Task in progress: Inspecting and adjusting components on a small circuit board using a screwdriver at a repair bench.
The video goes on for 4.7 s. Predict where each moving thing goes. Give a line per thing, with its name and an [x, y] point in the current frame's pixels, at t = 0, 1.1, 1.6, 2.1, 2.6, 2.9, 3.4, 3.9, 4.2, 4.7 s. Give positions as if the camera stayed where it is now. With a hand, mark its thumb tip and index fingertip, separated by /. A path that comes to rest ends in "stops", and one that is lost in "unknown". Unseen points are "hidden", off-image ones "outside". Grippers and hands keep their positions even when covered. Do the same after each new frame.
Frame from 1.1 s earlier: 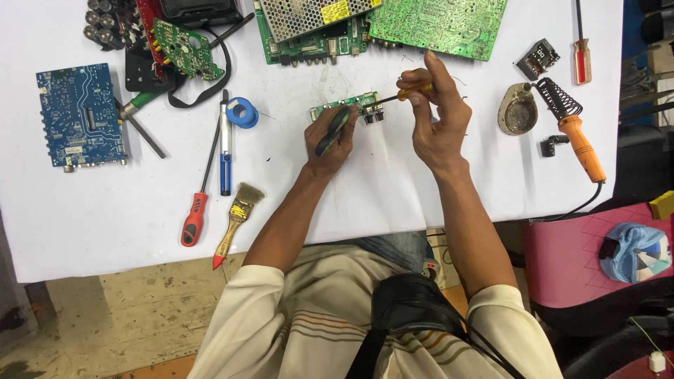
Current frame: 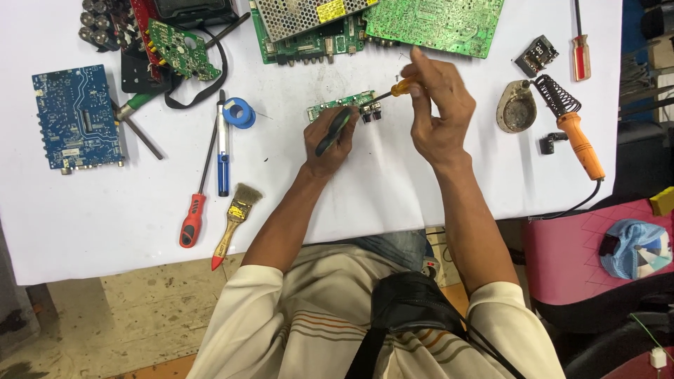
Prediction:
yellow-handled screwdriver: [394, 92] [390, 93] [388, 93] [392, 98] [381, 98] stops
green and black handled scissors: [334, 130] [333, 130] [328, 127] [301, 119] [304, 118] [312, 121] [314, 127] [318, 127] [315, 124] [310, 120]
left hand: [353, 115]/[353, 111] [350, 115]/[350, 110] [349, 115]/[346, 109] [325, 113]/[319, 107] [329, 112]/[325, 105] [334, 112]/[328, 109] [335, 113]/[333, 108] [335, 114]/[333, 109] [336, 113]/[332, 109] [331, 111]/[327, 107]
right hand: [418, 80]/[417, 55] [415, 82]/[411, 54] [391, 87]/[407, 57] [406, 90]/[424, 64] [383, 93]/[399, 66] [380, 90]/[391, 60] [396, 84]/[394, 61] [395, 89]/[403, 53] [395, 86]/[407, 56] [391, 83]/[397, 64]

